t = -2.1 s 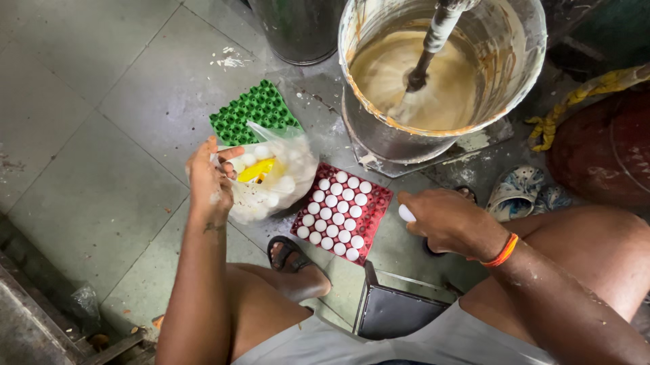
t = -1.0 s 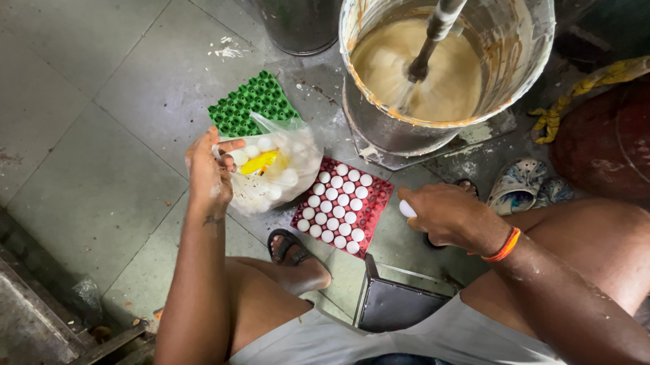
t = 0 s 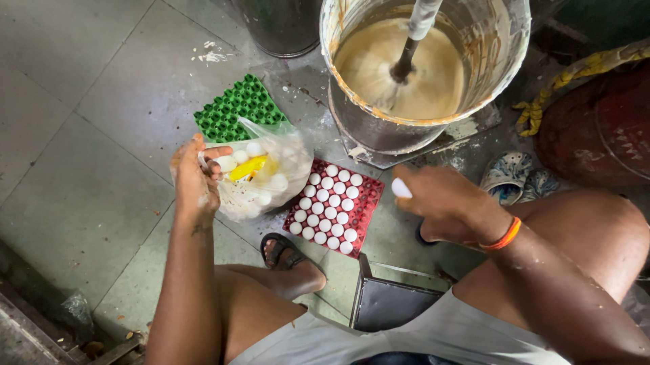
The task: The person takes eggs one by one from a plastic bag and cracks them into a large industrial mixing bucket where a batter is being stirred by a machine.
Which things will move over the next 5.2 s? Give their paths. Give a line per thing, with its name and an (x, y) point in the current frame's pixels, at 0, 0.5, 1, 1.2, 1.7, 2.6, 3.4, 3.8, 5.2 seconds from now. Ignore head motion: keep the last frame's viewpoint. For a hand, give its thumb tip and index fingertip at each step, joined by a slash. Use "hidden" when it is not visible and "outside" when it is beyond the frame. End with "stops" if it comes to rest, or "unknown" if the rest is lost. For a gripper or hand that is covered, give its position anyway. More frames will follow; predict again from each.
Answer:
white egg: (402, 189) (403, 198) (399, 200) (395, 200) stops
left hand: (195, 136)/(199, 142) (201, 136)/(205, 144) (199, 137)/(215, 143) stops
right hand: (421, 222)/(402, 194) (415, 222)/(406, 196) (401, 226)/(397, 199) (397, 225)/(395, 200) (404, 222)/(395, 200) (410, 224)/(397, 198) (408, 225)/(397, 198) (405, 223)/(398, 198) (399, 217)/(397, 196)

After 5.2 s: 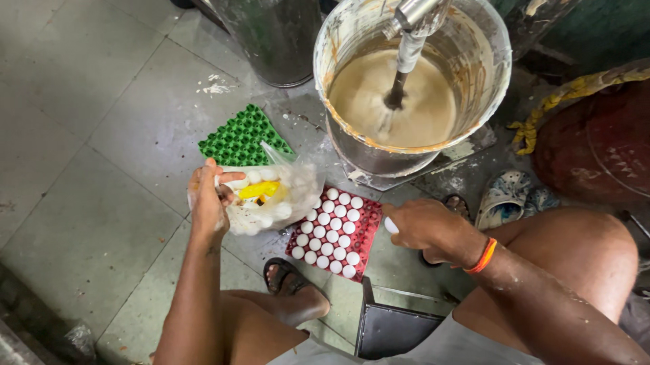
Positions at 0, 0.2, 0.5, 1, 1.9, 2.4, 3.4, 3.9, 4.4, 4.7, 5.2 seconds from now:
white egg: (392, 225) (392, 226) (391, 226) (392, 217) (570, 105) (558, 104) (488, 111) (477, 120) (496, 101) (479, 97) (453, 87)
left hand: (207, 160)/(217, 170) (207, 161)/(217, 170) (207, 159)/(217, 169) (206, 160)/(215, 168) (208, 160)/(218, 171) (213, 157)/(222, 168) (213, 157)/(222, 167) (217, 158)/(225, 169) stops
right hand: (397, 237)/(394, 217) (396, 238)/(392, 217) (395, 239)/(391, 219) (397, 231)/(393, 212) (570, 99)/(568, 98) (548, 106)/(558, 96) (465, 120)/(484, 96) (467, 125)/(487, 102) (480, 108)/(498, 89) (464, 104)/(483, 82) (450, 83)/(460, 66)

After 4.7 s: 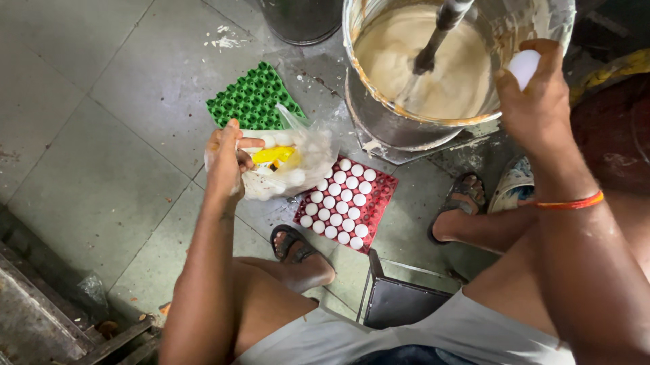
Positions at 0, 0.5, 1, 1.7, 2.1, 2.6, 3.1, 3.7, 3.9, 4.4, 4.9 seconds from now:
clear plastic bag of eggshells: (286, 161) (280, 163) (271, 170) (237, 152) (202, 134) (228, 148) (276, 154) (275, 159) (276, 154) (282, 163) (277, 165)
white egg: (523, 68) (498, 53) hidden hidden hidden hidden hidden hidden hidden hidden hidden
white egg: (370, 175) (370, 175) (370, 175) (370, 175) (373, 169) (361, 165) (584, 82) (548, 76) (546, 67) (523, 29) hidden
left hand: (231, 122)/(238, 133) (233, 123)/(238, 136) (231, 128)/(243, 139) (181, 124)/(208, 126) (141, 127)/(175, 136) (147, 114)/(180, 116) (179, 110)/(213, 117) (186, 118)/(216, 123) (188, 120)/(217, 125) (207, 120)/(231, 127) (218, 123)/(241, 131)
right hand: (504, 76)/(530, 51) (495, 48)/(511, 28) (427, 89)/(430, 60) (360, 161)/(364, 158) (368, 174)/(375, 164) (365, 179)/(356, 156) (551, 86)/(577, 68) (519, 80)/(553, 61) (523, 71)/(557, 51) (511, 26)/(531, 7) (586, 15)/(559, 32)

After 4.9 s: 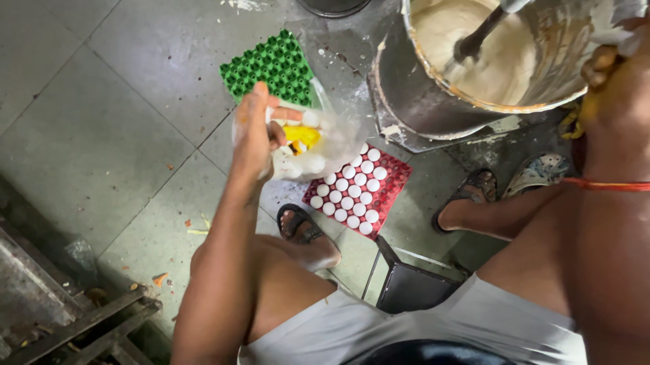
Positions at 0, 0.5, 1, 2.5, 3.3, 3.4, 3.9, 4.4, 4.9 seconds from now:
clear plastic bag of eggshells: (310, 142) (295, 141) (266, 79) (312, 125) (311, 133) (308, 136) (294, 109) (271, 95) (328, 110)
white egg: (380, 173) (380, 173) (383, 165) (590, 60) (549, 13) (456, 37) hidden hidden hidden
white egg: (373, 186) (373, 186) (373, 186) (373, 186) (373, 186) (373, 186) (373, 186) (375, 169) (561, 97)
left hand: (258, 87)/(276, 99) (226, 72)/(267, 85) (194, 58)/(237, 77) (236, 66)/(269, 80) (251, 80)/(281, 93) (250, 82)/(283, 96) (225, 72)/(264, 82) (214, 61)/(251, 79) (215, 47)/(263, 62)
right hand: outside/(624, 46) (318, 116)/(314, 81) (376, 163)/(383, 151) (573, 60)/(592, 45) (521, 44)/(537, 9) (422, 67)/(420, 43) (389, 145)/(392, 144) (375, 173)/(375, 168) (537, 111)/(551, 82)

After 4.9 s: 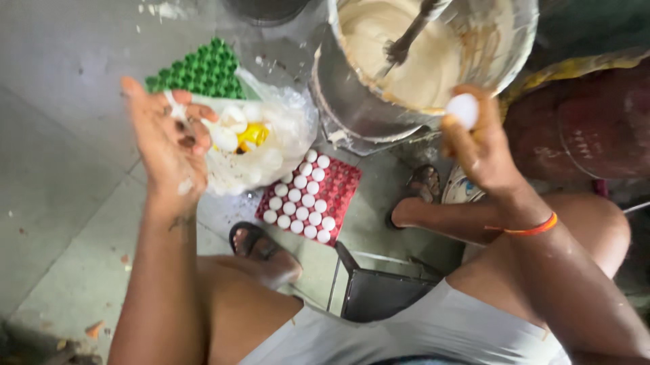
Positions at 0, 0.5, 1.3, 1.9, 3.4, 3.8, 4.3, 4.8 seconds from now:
clear plastic bag of eggshells: (259, 140) (259, 152) (254, 150) (221, 135) (263, 151) (259, 145) (258, 144) (258, 157)
white egg: (462, 111) (509, 76) (491, 35) hidden hidden hidden hidden hidden
white egg: (323, 161) (323, 161) (323, 161) (323, 161) (511, 78) (478, 57) (504, 27) hidden
left hand: (119, 90)/(181, 99) (143, 97)/(194, 107) (163, 102)/(212, 112) (111, 97)/(173, 103) (138, 90)/(193, 103) (141, 94)/(193, 106) (151, 94)/(203, 106) (193, 100)/(238, 113)
right hand: (446, 124)/(453, 98) (489, 74)/(509, 57) (475, 45)/(494, 19) (329, 109)/(328, 103) (493, 75)/(515, 58) (462, 63)/(488, 36) (496, 42)/(543, 4) unknown

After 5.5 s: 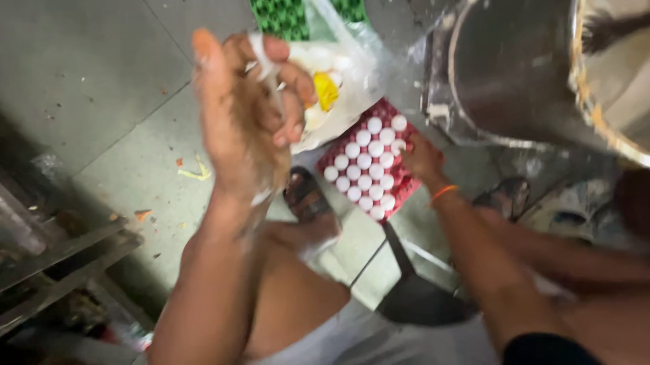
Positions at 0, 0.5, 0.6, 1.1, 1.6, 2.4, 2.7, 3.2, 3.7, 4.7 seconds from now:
clear plastic bag of eggshells: (333, 89) (315, 85) (325, 102) (375, 129) (356, 125) (367, 153) (354, 161) (360, 116) (338, 119) (369, 126)
white egg: (399, 147) (408, 153) (450, 171) outside outside hidden hidden hidden hidden hidden
white egg: (387, 202) (387, 202) (387, 202) (387, 202) (387, 202) (387, 202) (387, 202) (398, 194) (388, 195) outside
left hand: (189, 45)/(278, 60) (164, 11)/(236, 25) outside/(241, 17) outside/(287, 31) (218, 6)/(290, 36) (271, 42)/(334, 71) (253, 31)/(329, 71) (242, 71)/(301, 97) (179, 71)/(257, 71) outside/(302, 28)
right hand: (400, 148)/(412, 134) (414, 154)/(404, 147) (448, 182)/(441, 151) outside outside unknown

